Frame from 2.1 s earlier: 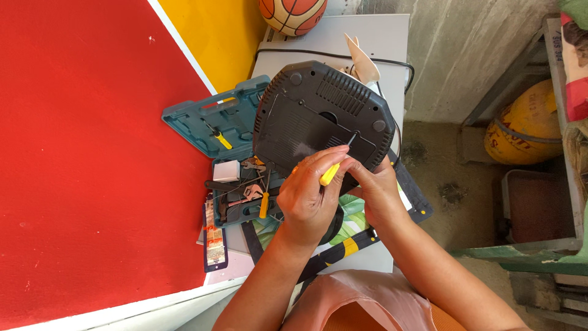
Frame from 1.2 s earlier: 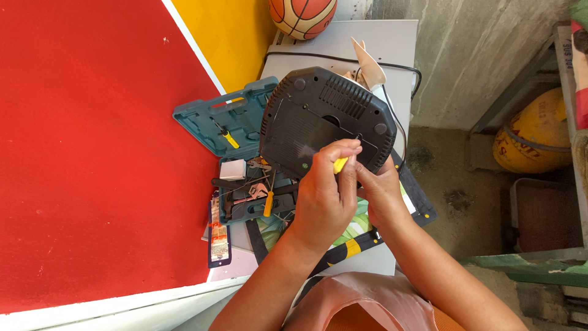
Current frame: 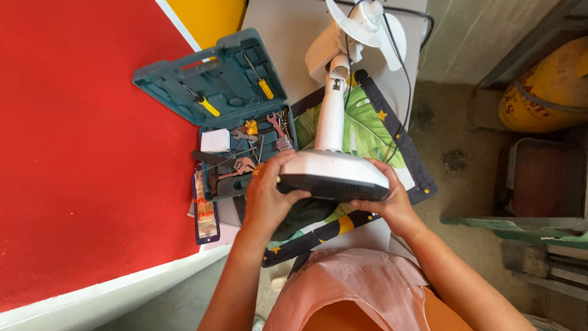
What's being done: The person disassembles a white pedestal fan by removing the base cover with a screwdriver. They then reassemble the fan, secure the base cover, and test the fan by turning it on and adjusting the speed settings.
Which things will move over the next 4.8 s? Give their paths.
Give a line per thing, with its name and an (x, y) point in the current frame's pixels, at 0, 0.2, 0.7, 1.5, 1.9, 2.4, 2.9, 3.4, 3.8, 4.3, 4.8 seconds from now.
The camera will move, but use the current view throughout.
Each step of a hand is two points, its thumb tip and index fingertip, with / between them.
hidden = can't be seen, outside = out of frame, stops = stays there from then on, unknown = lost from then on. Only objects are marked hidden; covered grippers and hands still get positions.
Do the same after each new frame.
white fan with black base: (333, 133) (332, 138) (328, 144) (329, 113) (336, 108) (339, 101) (331, 100) (327, 83) (319, 98) (317, 93) (335, 102)
small yellow-handled screwdriver: hidden hidden hidden (281, 210) (269, 207) (259, 186) (250, 169) (256, 156) hidden hidden hidden
left hand: (310, 195)/(291, 154) (317, 205)/(301, 166) (317, 222)/(309, 191) (323, 218)/(335, 205) (310, 208)/(316, 188) (264, 155)/(261, 136) (290, 129)/(288, 117) (334, 93)/(312, 75) (321, 86)/(301, 73) (328, 95)/(302, 84) (345, 121)/(339, 115)
right hand: (353, 207)/(365, 163) (376, 211)/(368, 169) (325, 145)/(318, 136) (321, 117)/(316, 90) (336, 110)/(326, 77) (329, 90)/(338, 67) (311, 96)/(325, 69) (325, 78)/(330, 60) (364, 137)/(376, 124) (353, 169)/(377, 120) (357, 178)/(369, 131)

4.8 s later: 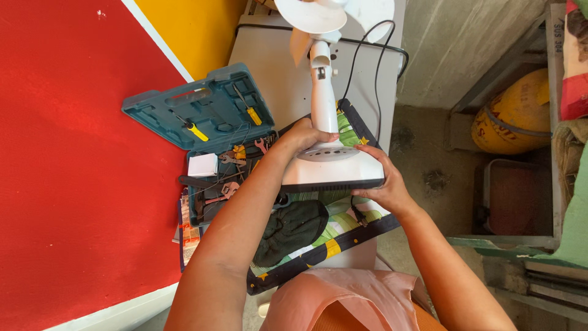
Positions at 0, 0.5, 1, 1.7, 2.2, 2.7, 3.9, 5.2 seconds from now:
white fan with black base: (325, 120) (326, 133) (331, 120) (320, 116) (310, 121) (317, 122) (311, 116) (314, 123)
small yellow-handled screwdriver: hidden hidden (251, 177) (228, 154) (215, 143) (225, 145) (347, 185) (360, 182)
left hand: (336, 137)/(331, 130) (322, 125)/(319, 126) (261, 185)/(252, 180) (255, 152)/(200, 111) (233, 132)/(177, 110) (240, 134)/(176, 115) (346, 167)/(340, 177) (352, 199)/(344, 172)
right hand: (349, 195)/(360, 149) (348, 180)/(362, 144) (377, 133)/(369, 114) (380, 120)/(357, 107) (364, 142)/(355, 129) (333, 173)/(349, 144) (330, 177)/(343, 156) (336, 176)/(353, 149)

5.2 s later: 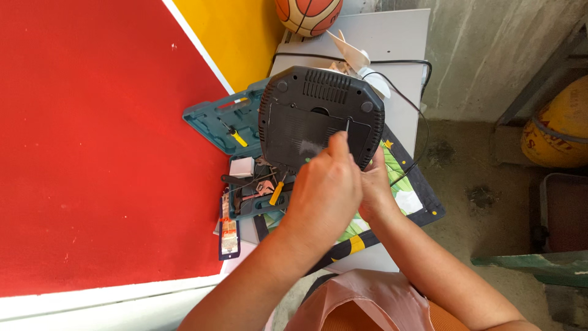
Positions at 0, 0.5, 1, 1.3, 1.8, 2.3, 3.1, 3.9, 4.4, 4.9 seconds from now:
white fan with black base: (322, 112) (319, 116) (318, 122) (315, 124) (319, 118) (335, 106) (338, 106) (346, 114) stops
small yellow-handled screwdriver: (345, 134) (338, 136) (332, 145) (326, 146) (336, 137) (298, 151) (277, 143) (290, 113) (305, 102) (308, 91)
left hand: (347, 162)/(340, 140) (338, 155)/(330, 151) (337, 149)/(325, 153) (327, 152)/(324, 160) (334, 169)/(324, 138) (302, 155)/(297, 153) (277, 148)/(281, 145) (299, 106)/(293, 101) (312, 95)/(305, 94) (317, 96)/(309, 91)
right hand: (340, 157)/(357, 136) (339, 163)/(359, 142) (339, 165)/(358, 141) (334, 169)/(355, 143) (342, 162)/(356, 135) (349, 147)/(358, 126) (351, 146)/(362, 125) (351, 155)/(359, 137) stops

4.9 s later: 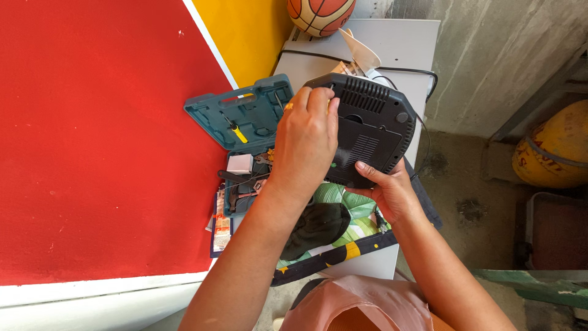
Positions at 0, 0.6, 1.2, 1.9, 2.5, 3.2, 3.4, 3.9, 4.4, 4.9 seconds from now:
white fan with black base: (357, 123) (348, 125) (346, 126) (339, 135) (346, 95) (345, 128) (346, 120) (366, 113) (352, 105) (296, 142)
small yellow-handled screwdriver: (330, 95) (318, 101) (293, 129) (271, 153) (251, 108) (260, 137) (262, 127) (214, 80) (252, 155) (284, 217)
teal plastic toolbox: (248, 147) (248, 147) (248, 147) (248, 147) (248, 147) (248, 147) (248, 147) (263, 145) (258, 170) (243, 184)
left hand: (338, 101)/(330, 95) (336, 102)/(312, 118) (317, 118)/(317, 107) (260, 152)/(273, 158) (251, 117)/(268, 118) (262, 144)/(276, 138) (263, 136)/(275, 136) (245, 83)/(243, 85) (278, 191)/(275, 189) (283, 219)/(279, 218)
right hand: (359, 164)/(372, 145) (354, 168)/(371, 144) (350, 166)/(367, 143) (359, 167)/(372, 142) (395, 112)/(389, 99) (365, 173)/(392, 134) (365, 167)/(386, 139) (391, 149)/(384, 135) (376, 143)/(366, 129) (315, 178)/(319, 159)

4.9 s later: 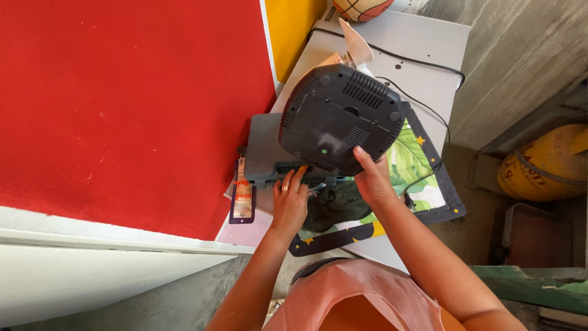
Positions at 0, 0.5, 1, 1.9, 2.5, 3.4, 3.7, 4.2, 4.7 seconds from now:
white fan with black base: (343, 113) (345, 115) (329, 120) (322, 105) (324, 104) (331, 113) (327, 111) stops
small yellow-handled screwdriver: (311, 190) (302, 185) (300, 144) (327, 115) (326, 111) (322, 124) (329, 118) (325, 118) (323, 120)
left hand: (309, 192)/(305, 191) (298, 191)/(296, 186) (305, 150)/(305, 142) (334, 117)/(326, 107) (329, 122)/(321, 107) (326, 133)/(317, 127) (333, 129)/(324, 124) (332, 128)/(321, 114) (327, 134)/(318, 115)
right hand: (358, 150)/(361, 134) (359, 141)/(361, 128) (342, 127)/(356, 91) (341, 119)/(346, 86) (339, 121)/(347, 86) (333, 129)/(343, 88) stops

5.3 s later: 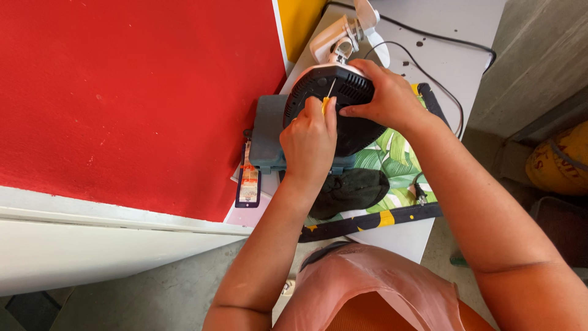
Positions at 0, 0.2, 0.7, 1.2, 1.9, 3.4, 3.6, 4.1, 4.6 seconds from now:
white fan with black base: (335, 92) (342, 96) (359, 76) (363, 93) (360, 97) (358, 100) (349, 102) (328, 107) (322, 110)
small yellow-handled screwdriver: (327, 98) (314, 97) (327, 38) (344, 61) (349, 68) (350, 83) (334, 90) (309, 117) (309, 114)
left hand: (335, 101)/(320, 117) (319, 98)/(310, 90) (332, 53)/(324, 31) (352, 67)/(342, 51) (356, 73)/(348, 56) (354, 92)/(352, 70) (341, 95)/(334, 78) (315, 123)/(308, 104) (316, 117)/(308, 131)
right hand: (344, 114)/(351, 64) (344, 108)/(355, 61) (371, 61)/(381, 21) (372, 87)/(380, 45) (368, 92)/(375, 51) (366, 101)/(374, 58) (352, 109)/(361, 66) (333, 125)/(340, 77) (331, 128)/(332, 79)

